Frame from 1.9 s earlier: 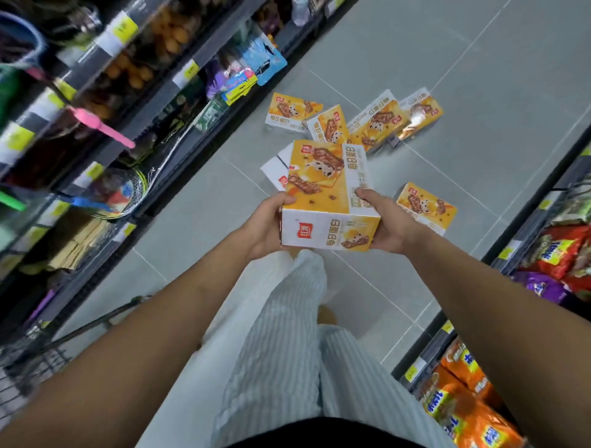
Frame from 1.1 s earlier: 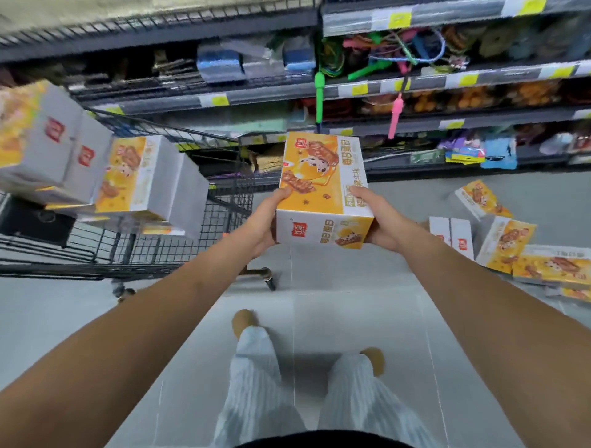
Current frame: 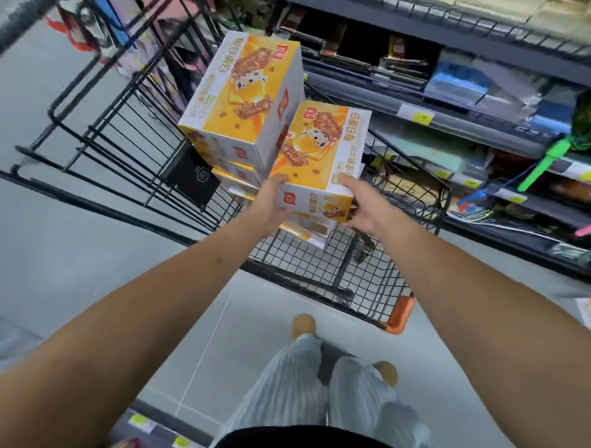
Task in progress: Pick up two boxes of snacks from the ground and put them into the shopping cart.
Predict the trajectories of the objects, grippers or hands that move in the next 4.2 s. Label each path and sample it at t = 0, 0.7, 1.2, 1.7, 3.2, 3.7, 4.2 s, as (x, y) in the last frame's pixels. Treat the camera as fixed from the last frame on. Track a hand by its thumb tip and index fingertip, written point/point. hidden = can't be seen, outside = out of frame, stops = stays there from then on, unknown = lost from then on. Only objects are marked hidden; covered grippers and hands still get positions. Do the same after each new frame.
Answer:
yellow and white snack box: (321, 159) (298, 153) stops
left hand: (290, 183)/(287, 189) (359, 204)/(355, 215) outside outside outside/(585, 366) (570, 379)/(540, 351) (551, 370)/(530, 346)
right hand: (334, 178)/(336, 184) (397, 196)/(389, 200) outside outside outside (560, 383)/(540, 373) (539, 371)/(519, 361)

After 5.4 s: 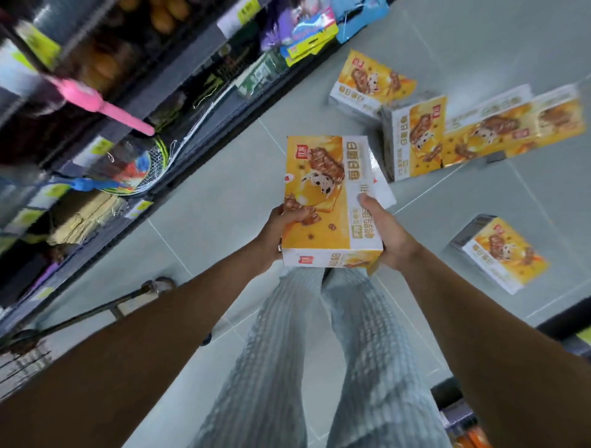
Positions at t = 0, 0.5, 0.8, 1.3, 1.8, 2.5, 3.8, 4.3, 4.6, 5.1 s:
yellow and white snack box: (331, 200) (279, 261) (195, 346) outside outside outside outside stops
left hand: (315, 215)/(316, 207) (242, 343)/(242, 292) outside/(145, 416) outside outside outside outside outside (466, 373)/(443, 341) (418, 152)/(414, 156)
right hand: (356, 198)/(340, 201) (304, 276)/(290, 284) (198, 387)/(197, 394) outside outside outside outside outside outside/(575, 345) (459, 182)/(456, 181)

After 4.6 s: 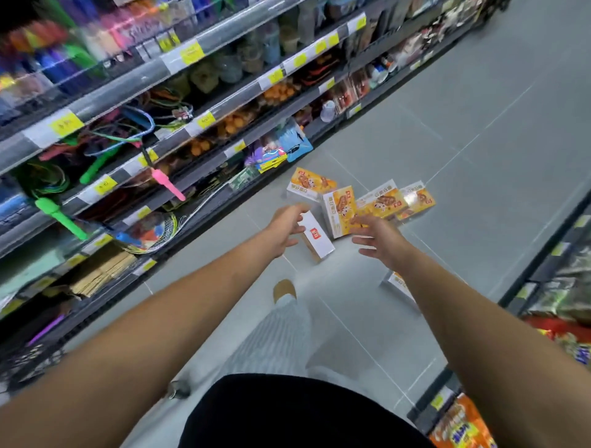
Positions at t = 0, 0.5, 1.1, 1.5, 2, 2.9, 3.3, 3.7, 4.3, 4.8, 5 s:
yellow and white snack box: (315, 235) (315, 235) (315, 235) (315, 235) (311, 233) (307, 226) (302, 238) (264, 283) (20, 401) outside outside
left hand: (307, 207)/(308, 212) (310, 184)/(310, 186) (317, 219)/(310, 219) (305, 238)/(294, 240) (300, 240)/(291, 242) (290, 227)/(294, 231) (286, 240)/(285, 246) (242, 310)/(243, 308) outside outside outside
right hand: (359, 217)/(352, 220) (330, 197)/(328, 195) (321, 226)/(329, 226) (309, 248)/(326, 233) (308, 246)/(325, 236) (320, 227)/(316, 235) (318, 242)/(311, 249) (282, 297)/(282, 303) outside/(50, 413) outside outside

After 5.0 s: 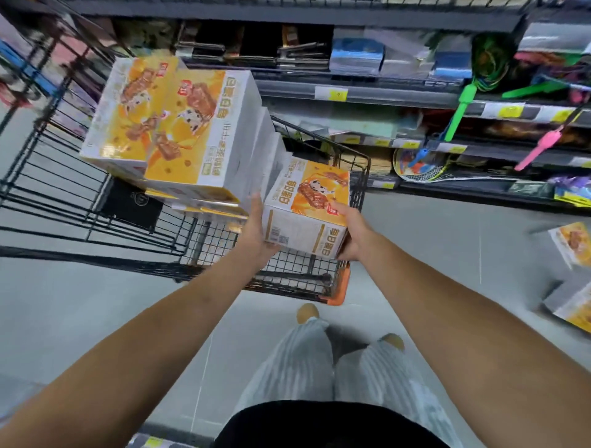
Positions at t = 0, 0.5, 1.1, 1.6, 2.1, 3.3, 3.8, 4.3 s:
left hand: (261, 199)/(286, 210) (291, 203)/(297, 223) (291, 222)/(299, 231) (327, 209)/(328, 212) (540, 294)/(537, 297) outside outside outside
right hand: (325, 201)/(317, 219) (319, 203)/(316, 219) (320, 226)/(319, 236) (349, 217)/(338, 222) (584, 329)/(568, 324) outside outside outside

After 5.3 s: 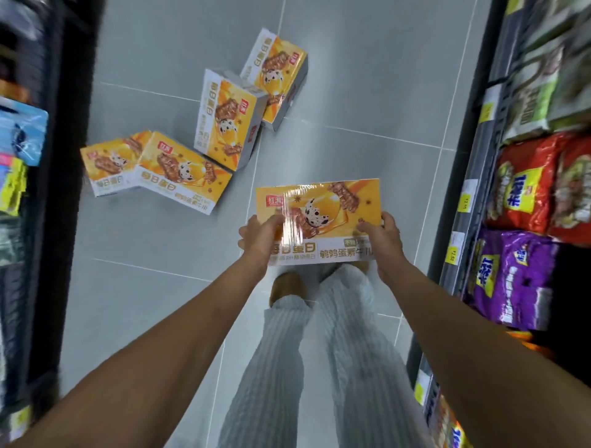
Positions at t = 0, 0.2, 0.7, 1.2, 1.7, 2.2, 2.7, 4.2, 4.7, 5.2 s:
yellow and white snack box: (319, 222) (295, 228) (195, 327) outside outside outside outside outside outside hidden
left hand: (279, 214)/(268, 218) (227, 236)/(230, 242) outside outside unknown
right hand: (358, 222)/(367, 212) (342, 232)/(355, 215) (247, 418)/(247, 380) unknown

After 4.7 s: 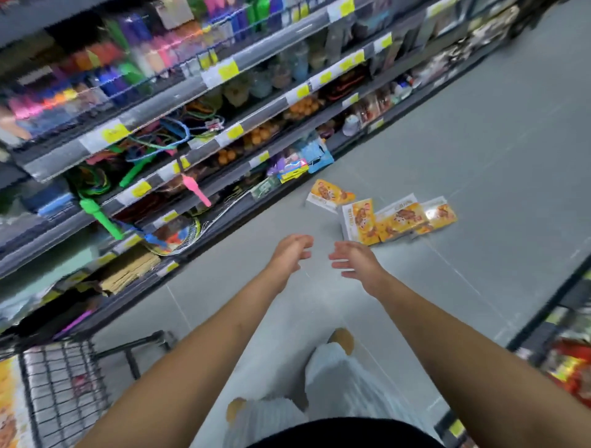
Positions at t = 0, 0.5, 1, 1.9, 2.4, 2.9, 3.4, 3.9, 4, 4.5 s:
yellow and white snack box: (360, 222) (360, 222) (360, 222) (358, 217) (362, 227) (361, 228) (370, 227) (382, 212) (383, 215) (330, 241)
left hand: (310, 238)/(313, 238) (376, 189)/(371, 193) (370, 144)/(367, 148) (351, 197)/(348, 201) (356, 206)/(350, 220) (353, 209)/(356, 215) (357, 206)/(361, 218) (365, 195)/(368, 210) (364, 201)/(369, 213) (304, 241)/(310, 247)
right hand: (336, 247)/(333, 249) (404, 204)/(398, 206) (386, 158)/(383, 155) (364, 199)/(369, 200) (371, 203)/(373, 213) (371, 218)/(370, 220) (383, 215)/(381, 219) (399, 198)/(397, 202) (401, 203)/(397, 207) (346, 228)/(344, 239)

